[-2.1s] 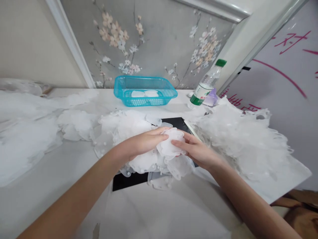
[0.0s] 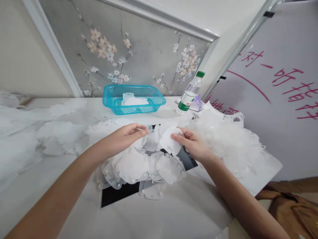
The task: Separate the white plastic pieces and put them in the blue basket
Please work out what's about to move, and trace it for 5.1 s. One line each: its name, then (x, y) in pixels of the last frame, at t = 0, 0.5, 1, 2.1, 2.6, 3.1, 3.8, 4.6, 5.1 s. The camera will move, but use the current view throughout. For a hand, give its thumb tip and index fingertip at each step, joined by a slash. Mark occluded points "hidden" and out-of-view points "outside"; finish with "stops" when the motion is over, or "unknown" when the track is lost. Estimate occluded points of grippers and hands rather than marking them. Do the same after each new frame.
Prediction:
stack of white plastic pieces: (152, 139) (151, 143) (148, 139) (147, 140) (147, 140) (154, 148) (131, 132) (137, 135) (149, 145)
translucent white plastic piece: (170, 139) (166, 152) (170, 147) (180, 139) (181, 139) (174, 150) hidden hidden hidden
translucent white plastic piece: hidden hidden hidden hidden hidden hidden (154, 142) (164, 142) (151, 146)
left hand: (148, 132)/(149, 131) (157, 147)/(164, 138) (145, 143)/(159, 132) (147, 127)/(157, 129) (147, 126)/(156, 130) (155, 128)/(164, 143) (131, 129)/(135, 127) (136, 138)/(137, 123) (140, 144)/(153, 133)
right hand: (172, 135)/(170, 140) (169, 147)/(167, 142) (180, 140)/(175, 135) (189, 134)/(187, 130) (190, 133)/(187, 128) (180, 140)/(174, 134) (165, 140)/(166, 138) (179, 136)/(172, 143) (170, 147)/(160, 147)

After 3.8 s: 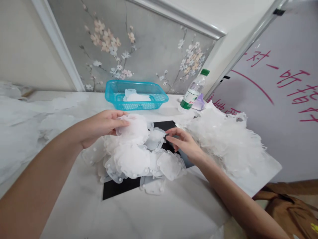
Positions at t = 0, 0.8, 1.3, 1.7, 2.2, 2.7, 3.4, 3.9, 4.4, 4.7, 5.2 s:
stack of white plastic pieces: (133, 127) (139, 131) (151, 141) (150, 142) (137, 135) (136, 136) (137, 137) (138, 139) (149, 141) stops
translucent white plastic piece: (156, 138) (165, 138) (153, 142) hidden hidden hidden hidden hidden hidden hidden hidden
left hand: (133, 124)/(137, 122) (138, 133)/(138, 119) (142, 140)/(155, 129) (149, 142)/(153, 130) (133, 139)/(143, 126) (134, 138)/(142, 126) (136, 135)/(140, 126) (137, 136)/(144, 133) (149, 132)/(154, 135) (149, 126)/(154, 135) (150, 134)/(153, 130)
right hand: (167, 137)/(167, 135) (181, 133)/(174, 139) (172, 144)/(162, 143) (171, 141)/(163, 142) (166, 148)/(166, 150) (166, 148)/(164, 142) (171, 143)/(166, 137) (170, 133)/(163, 140) unknown

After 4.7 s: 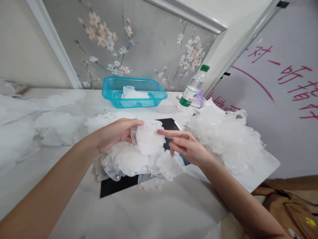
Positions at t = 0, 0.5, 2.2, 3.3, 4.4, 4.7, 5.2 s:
stack of white plastic pieces: (149, 137) (148, 139) (124, 87) (136, 93) stops
stack of white plastic pieces: hidden hidden hidden hidden (165, 137) (156, 125) (164, 146)
translucent white plastic piece: hidden hidden hidden hidden hidden (163, 140) (176, 122)
left hand: (147, 124)/(152, 132) (147, 132)/(151, 127) (62, 74)/(81, 80) (136, 115)/(130, 113) (162, 136)/(159, 134) (153, 129)/(153, 123) (159, 159)/(163, 151)
right hand: (173, 140)/(158, 132) (169, 147)/(158, 139) (133, 88)/(141, 88) (175, 169)/(157, 142) (160, 144)/(163, 144) (163, 142)/(165, 142) (178, 121)/(179, 126)

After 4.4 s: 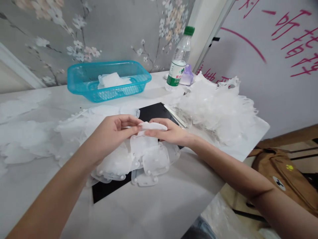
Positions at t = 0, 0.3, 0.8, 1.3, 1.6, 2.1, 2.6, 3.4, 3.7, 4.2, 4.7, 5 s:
stack of white plastic pieces: (152, 127) (137, 117) (147, 140) (142, 144) (135, 136) (136, 135) (138, 136) (138, 135) (137, 135) (141, 139) (137, 139) (135, 135)
translucent white plastic piece: hidden (150, 131) (160, 108) (160, 109) (146, 119) (139, 133) hidden hidden hidden hidden hidden hidden
translucent white plastic piece: (156, 159) (156, 159) (156, 159) (156, 159) (156, 159) (156, 159) (156, 159) (156, 159) (157, 162) (151, 135) (137, 129) (138, 132)
left hand: (146, 128)/(144, 126) (134, 123)/(135, 114) (143, 157)/(148, 145) (140, 134)/(150, 133) (130, 112)/(142, 125) (131, 113)/(143, 128) (139, 141)/(142, 130) unknown
right hand: (146, 137)/(151, 135) (150, 134)/(154, 133) (162, 107)/(166, 112) (165, 107)/(166, 113) (158, 121)/(156, 126) (147, 129)/(155, 139) (146, 136)/(154, 140) (160, 162)/(160, 150) (160, 157)/(163, 155) (156, 130)/(156, 132) (151, 137)/(143, 135) (151, 142)/(142, 140)

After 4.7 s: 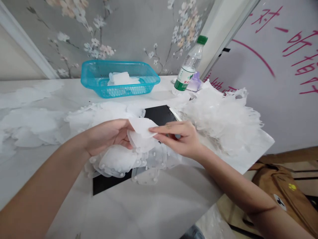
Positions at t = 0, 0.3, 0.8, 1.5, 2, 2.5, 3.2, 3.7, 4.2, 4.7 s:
stack of white plastic pieces: (142, 137) (141, 132) (142, 131) (136, 123) (139, 130) (145, 136) (142, 131) (133, 117) (134, 119) (146, 139)
translucent white plastic piece: (156, 157) (156, 157) (156, 157) (156, 153) (160, 142) (165, 104) (145, 129) hidden hidden hidden
translucent white plastic piece: hidden hidden hidden hidden hidden hidden hidden (150, 142) (160, 133) (151, 140)
left hand: (140, 129)/(149, 129) (132, 123)/(142, 129) (139, 130)/(146, 127) (132, 127)/(133, 126) (137, 130)/(143, 127) (140, 132)/(146, 130) (142, 133)/(145, 128) (133, 119)/(127, 119) (133, 119)/(129, 119) (143, 133)/(144, 136)
right hand: (156, 136)/(149, 133) (156, 140)/(147, 138) (158, 135)/(161, 138) (159, 152)/(160, 148) (164, 135)/(164, 133) (173, 112)/(170, 111) (162, 135)/(157, 137) (152, 150)/(152, 139) (161, 128)/(164, 127) (157, 131)/(161, 129)

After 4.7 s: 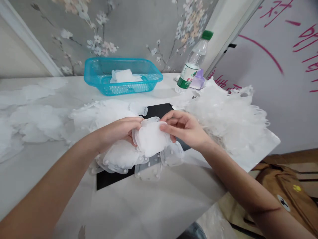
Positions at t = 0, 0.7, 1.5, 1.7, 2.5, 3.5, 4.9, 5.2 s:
stack of white plastic pieces: (148, 136) (144, 124) (144, 130) (146, 133) (149, 134) (146, 134) stops
translucent white plastic piece: (172, 153) (172, 153) (171, 130) (169, 113) (156, 124) hidden hidden hidden
translucent white plastic piece: hidden hidden (171, 149) (171, 149) (171, 149) (171, 149) (149, 133) (163, 125)
left hand: (145, 131)/(146, 133) (145, 125)/(144, 121) (140, 123)/(142, 126) (141, 126)/(143, 125) (150, 130)/(153, 127) (147, 134)/(148, 130) (144, 138)/(152, 134) (143, 137)/(150, 132)
right hand: (159, 129)/(163, 126) (166, 147)/(168, 136) (176, 128)/(177, 125) (177, 113)/(177, 112) (165, 116)/(167, 118) (169, 134)/(162, 124) (156, 142)/(149, 142) (173, 125)/(166, 124)

